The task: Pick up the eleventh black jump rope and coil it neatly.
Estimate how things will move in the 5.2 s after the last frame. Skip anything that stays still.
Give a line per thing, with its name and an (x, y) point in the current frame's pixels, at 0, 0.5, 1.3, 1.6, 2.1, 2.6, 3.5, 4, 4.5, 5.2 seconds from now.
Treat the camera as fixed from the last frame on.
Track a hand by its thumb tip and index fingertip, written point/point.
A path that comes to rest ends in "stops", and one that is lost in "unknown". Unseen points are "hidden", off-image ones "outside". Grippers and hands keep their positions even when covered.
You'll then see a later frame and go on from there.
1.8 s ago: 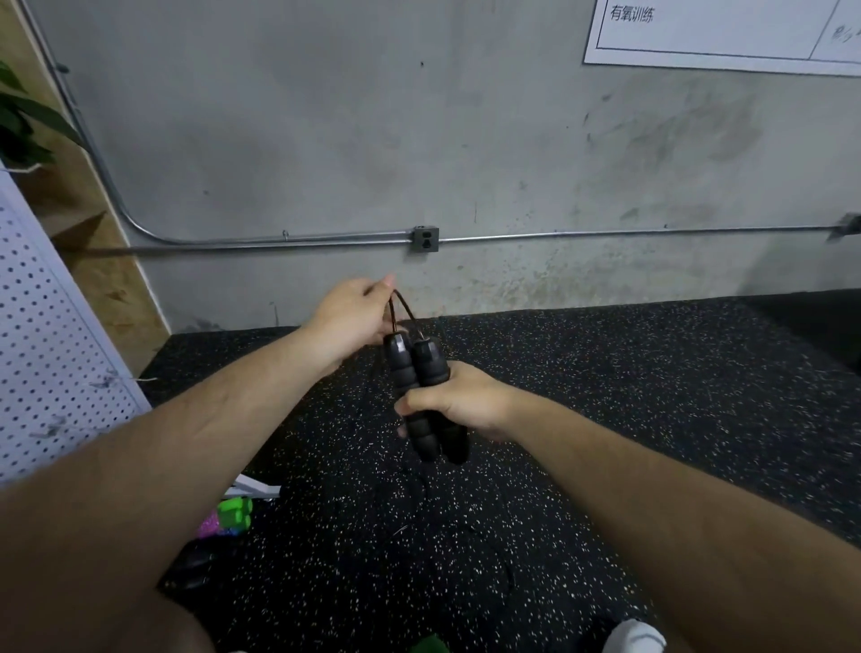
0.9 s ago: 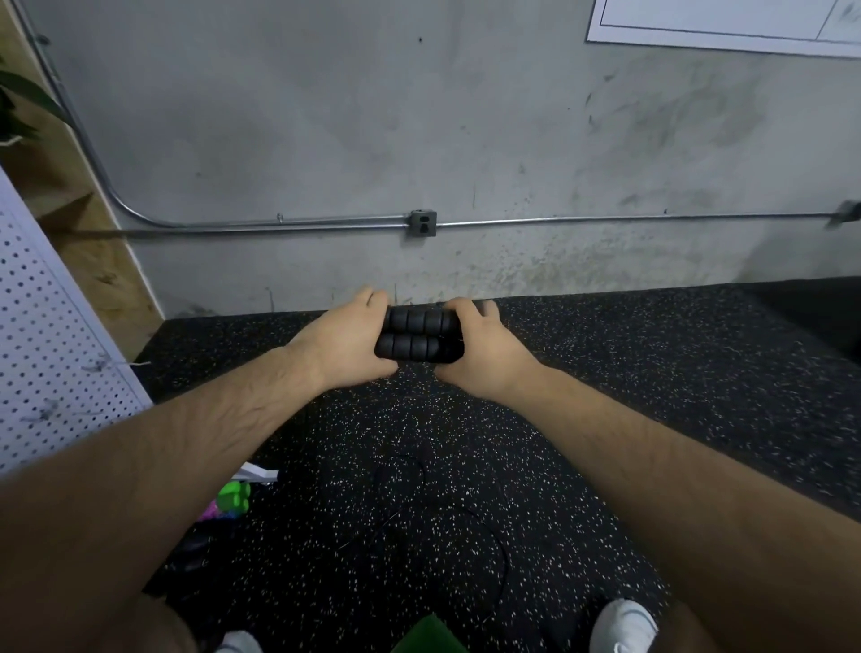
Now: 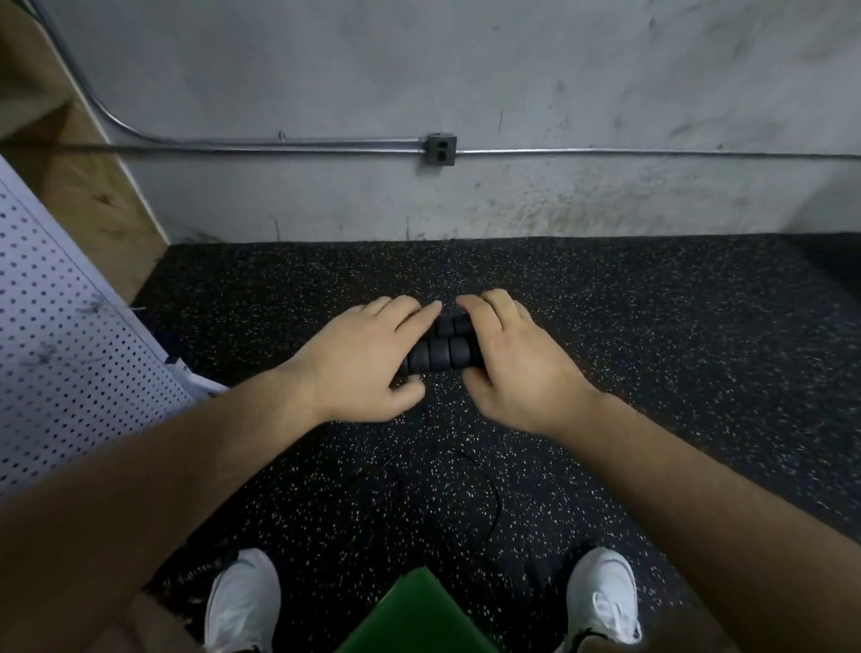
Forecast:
black jump rope: (439, 345) (411, 307) (343, 279) (359, 316) (403, 330) (398, 361) (372, 308) (438, 356) (398, 306) (449, 354)
left hand: (422, 376)/(435, 296) (406, 337)/(427, 257) (354, 302)/(368, 232) (355, 337)/(386, 274) (406, 360)/(413, 278) (403, 385)/(413, 324) (376, 336)/(371, 276) (440, 385)/(448, 308) (398, 337)/(398, 262) (445, 384)/(453, 306)
right hand: (468, 365)/(463, 298) (415, 333)/(445, 269) (299, 354)/(308, 379) (413, 332)/(414, 352) (437, 329)/(453, 333) (456, 313)/(446, 315) (406, 368)/(419, 388) (477, 315)/(472, 325) (394, 377)/(407, 399) (478, 313)/(478, 317)

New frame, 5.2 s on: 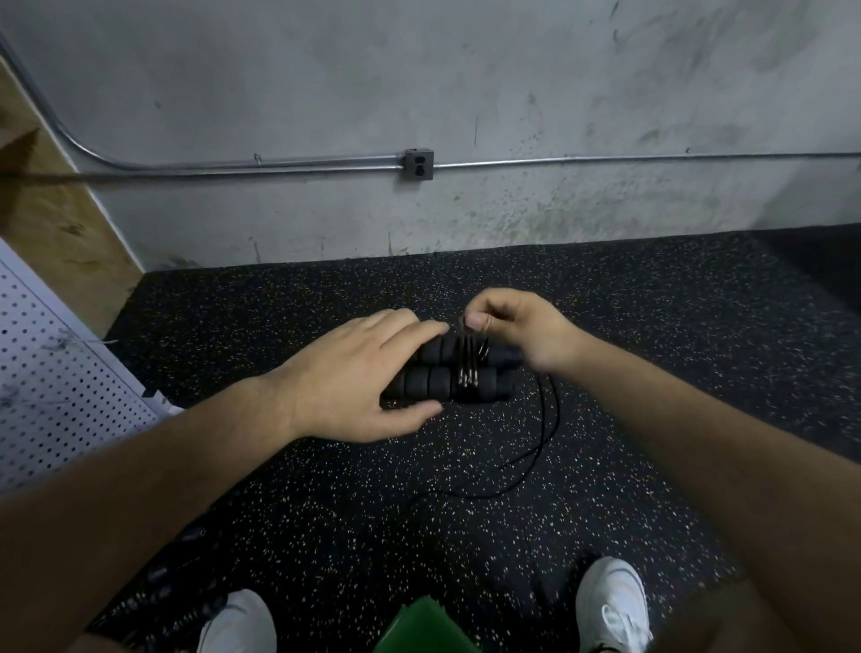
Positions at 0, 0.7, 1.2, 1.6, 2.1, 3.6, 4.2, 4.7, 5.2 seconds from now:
black jump rope: (441, 370) (399, 315) (453, 360) (425, 287) (404, 295) (462, 399) (440, 323) (441, 349) (465, 285)
left hand: (440, 402)/(442, 321) (391, 343)/(403, 275) (441, 396)/(461, 320) (428, 318)/(412, 248) (393, 320)/(394, 248) (441, 422)/(462, 361) (423, 355)/(425, 285) (405, 368)/(437, 312) (467, 335)/(440, 248)
right hand: (468, 326)/(469, 330) (413, 384)/(433, 412) (481, 330)/(478, 336) (422, 339)/(433, 370) (413, 368)/(427, 395) (496, 309)/(498, 313) (426, 383)/(417, 416) (468, 371)/(482, 401) (471, 326)/(459, 333)

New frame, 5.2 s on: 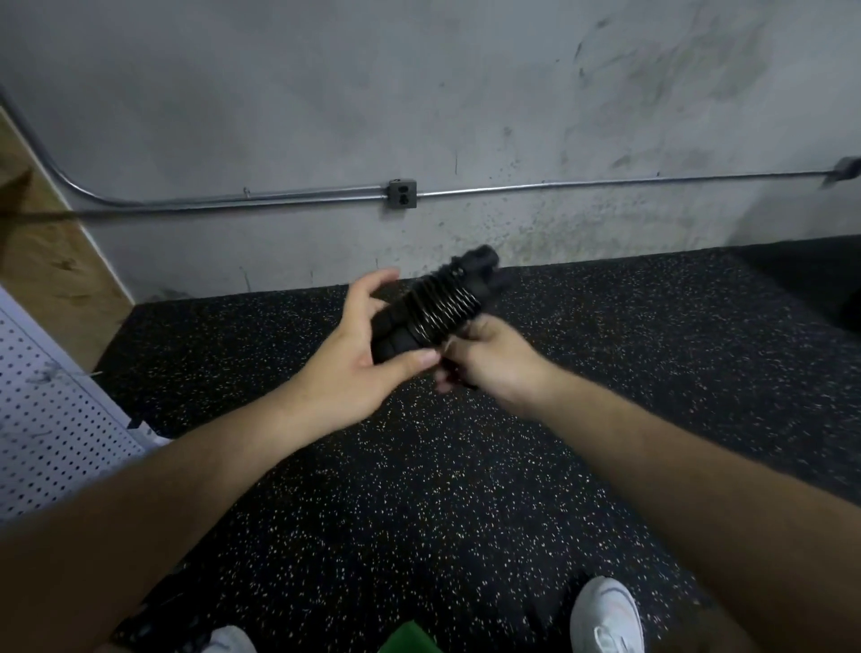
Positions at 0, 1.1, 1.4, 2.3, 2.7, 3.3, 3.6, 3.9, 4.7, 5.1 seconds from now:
black jump rope: (430, 307) (374, 290) (381, 297) (410, 298) (409, 300) (412, 308) (422, 299) (425, 304) (409, 290) (389, 283)
left hand: (432, 354)/(404, 274) (359, 293)/(380, 298) (365, 297)/(388, 302) (393, 309)/(401, 258) (391, 309)/(397, 258) (398, 354)/(408, 267) (407, 346)/(413, 261) (420, 340)/(420, 266) (410, 329)/(397, 256) (381, 307)/(375, 246)
right hand: (440, 346)/(428, 352) (395, 345)/(413, 269) (404, 362)/(406, 267) (436, 357)/(460, 353) (419, 355)/(450, 356) (410, 385)/(439, 377) (420, 366)/(449, 358) (423, 361)/(451, 355) (424, 334)/(415, 332) (407, 336)/(399, 303)

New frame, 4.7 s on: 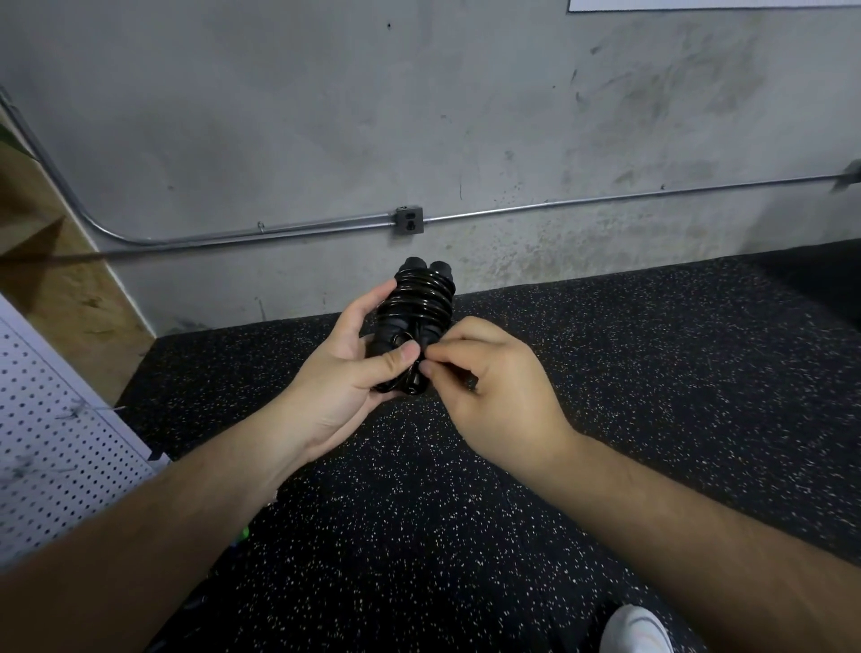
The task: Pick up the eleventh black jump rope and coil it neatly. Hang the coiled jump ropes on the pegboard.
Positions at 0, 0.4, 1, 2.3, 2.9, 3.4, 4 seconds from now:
black jump rope: (414, 320) (392, 315) (406, 324) (442, 397) (347, 409) (234, 426) outside
left hand: (417, 358)/(402, 288) (388, 339)/(381, 280) (407, 370)/(404, 295) (423, 370)/(427, 348) (361, 350)/(359, 342) (220, 367)/(225, 368) outside
right hand: (431, 363)/(422, 361) (414, 365)/(405, 333) (421, 360)/(421, 348) (423, 339)/(419, 341) (368, 316)/(348, 311) (248, 346)/(241, 338) outside

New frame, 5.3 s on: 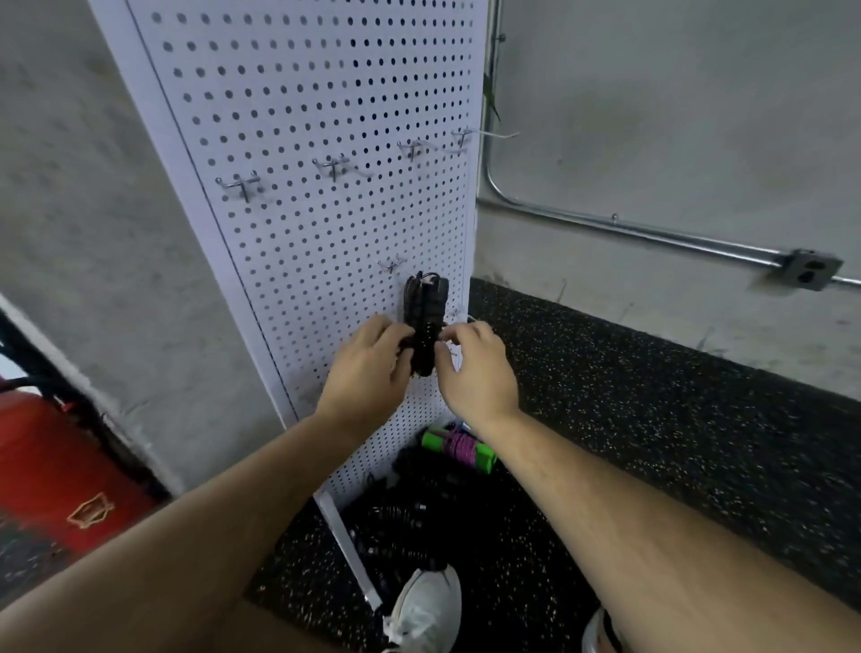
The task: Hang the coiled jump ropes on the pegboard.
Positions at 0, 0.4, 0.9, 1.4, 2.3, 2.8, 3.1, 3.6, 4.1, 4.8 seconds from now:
black jump rope: (425, 320) (405, 339) stops
black jump rope: hidden hidden (394, 549) (417, 515) (297, 303) outside outside outside outside outside
left hand: (406, 347)/(406, 329) (410, 489)/(410, 470) (388, 519)/(385, 492) (418, 483)/(403, 465) (236, 271)/(235, 207) outside outside outside (289, 253)/(289, 180) (430, 505)/(430, 468)
right hand: (438, 343)/(438, 338) (413, 485)/(419, 476) (402, 527)/(405, 495) (430, 526)/(437, 476) (245, 221)/(285, 147) outside outside outside (296, 239)/(305, 195) (438, 513)/(435, 479)

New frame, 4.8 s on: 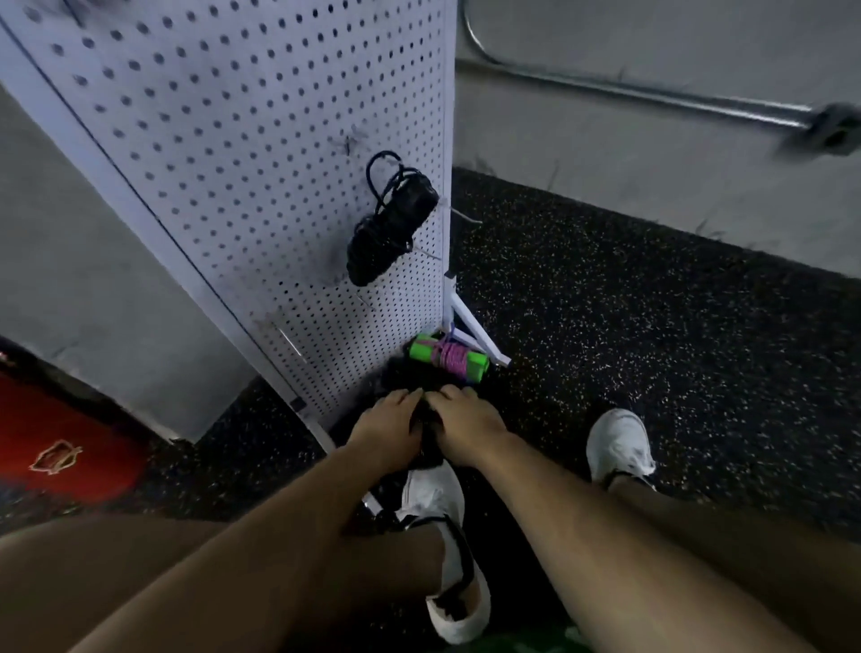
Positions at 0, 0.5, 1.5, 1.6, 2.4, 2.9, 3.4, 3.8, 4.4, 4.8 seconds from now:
black jump rope: (426, 434) (420, 431) (451, 223) outside hidden hidden outside hidden hidden hidden
left hand: (422, 420)/(419, 382) (414, 427)/(403, 396) (434, 249)/(413, 116) (412, 112)/outside unknown
right hand: (431, 426)/(425, 392) (422, 408)/(430, 370) (505, 245)/(494, 104) (520, 70)/outside unknown

